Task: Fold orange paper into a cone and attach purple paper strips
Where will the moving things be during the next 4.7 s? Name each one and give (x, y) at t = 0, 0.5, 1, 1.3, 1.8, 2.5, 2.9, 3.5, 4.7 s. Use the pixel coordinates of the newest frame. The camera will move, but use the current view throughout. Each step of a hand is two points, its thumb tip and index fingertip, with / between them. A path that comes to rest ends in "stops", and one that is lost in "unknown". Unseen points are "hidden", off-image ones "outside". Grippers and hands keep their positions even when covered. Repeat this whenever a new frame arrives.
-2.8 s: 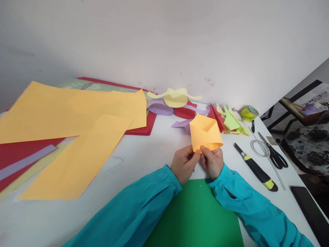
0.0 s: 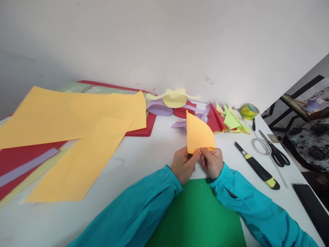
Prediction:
folded orange paper cone: (199, 135) (199, 135) (203, 131) (205, 131) (202, 131) (205, 131) (203, 131) (204, 129) (201, 128)

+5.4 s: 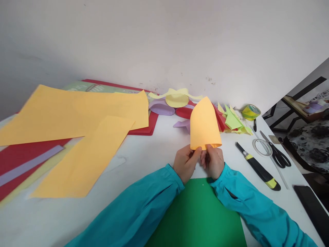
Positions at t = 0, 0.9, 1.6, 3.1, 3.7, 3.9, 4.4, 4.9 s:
folded orange paper cone: (205, 126) (205, 126) (202, 127) (213, 129) (212, 130) (206, 135) (201, 120) (206, 120)
left hand: (200, 148)/(199, 158) (201, 146)/(198, 156) (200, 148)/(196, 159) (206, 155)/(201, 156) (212, 152)/(210, 143) (218, 159)/(219, 153) (206, 142)/(206, 137) (193, 138)/(195, 136)
right hand: (207, 144)/(200, 160) (204, 144)/(204, 164) (202, 147)/(204, 167) (209, 142)/(207, 158) (211, 145)/(214, 167) (203, 152)/(215, 178) (221, 136)/(216, 148) (220, 135)/(217, 141)

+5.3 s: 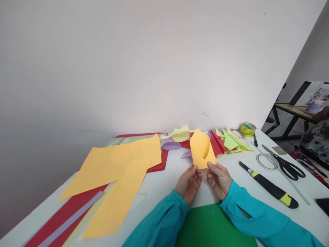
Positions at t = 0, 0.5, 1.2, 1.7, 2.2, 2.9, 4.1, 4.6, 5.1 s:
left hand: (196, 167)/(197, 163) (197, 167)/(196, 163) (200, 169)/(197, 164) (203, 171)/(198, 164) (203, 171)/(198, 165) (201, 170)/(197, 165) (198, 170)/(193, 166) (199, 170)/(192, 167) (201, 170)/(196, 166)

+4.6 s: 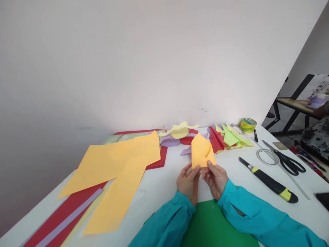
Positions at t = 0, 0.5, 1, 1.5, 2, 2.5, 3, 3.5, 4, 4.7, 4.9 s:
folded orange paper cone: (203, 152) (205, 151) (205, 150) (205, 151) (204, 149) (202, 148) (199, 150) (184, 167) (182, 172) (184, 165) (187, 162)
left hand: (198, 167)/(192, 163) (200, 167)/(195, 162) (198, 165)/(198, 162) (200, 164)/(199, 163) (195, 165)/(197, 163) (194, 165)/(196, 162) (189, 157)/(198, 160) (159, 150)/(181, 145) (159, 151)/(176, 152) (161, 152)/(187, 149) (165, 152)/(188, 149)
right hand: (208, 161)/(208, 169) (205, 163)/(207, 168) (205, 164)/(206, 169) (205, 164)/(206, 170) (208, 161)/(207, 170) (209, 160)/(210, 168) (209, 161)/(210, 170) (199, 176)/(203, 183) (197, 177)/(199, 184) (198, 176)/(201, 183) (200, 174)/(202, 181)

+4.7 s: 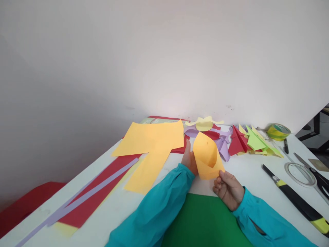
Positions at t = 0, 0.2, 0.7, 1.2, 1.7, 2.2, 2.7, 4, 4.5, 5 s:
folded orange paper cone: (207, 157) (210, 155) (225, 143) (223, 144) (224, 145) (225, 148) stops
left hand: (188, 140)/(210, 142) (191, 140)/(211, 142) (211, 151)/(209, 157) (222, 164)/(222, 165) (224, 164)/(221, 169) (221, 164)/(222, 169) (216, 160)/(222, 167) (221, 162)/(222, 166) (221, 162)/(221, 167) (216, 158)/(222, 166)
right hand: (220, 171)/(221, 178) (221, 170)/(222, 177) (232, 159)/(231, 163) (229, 161)/(227, 169) (227, 163)/(226, 171) (227, 163)/(226, 172) (228, 162)/(225, 171) (230, 159)/(228, 172) (226, 163)/(225, 168) (227, 163)/(226, 169)

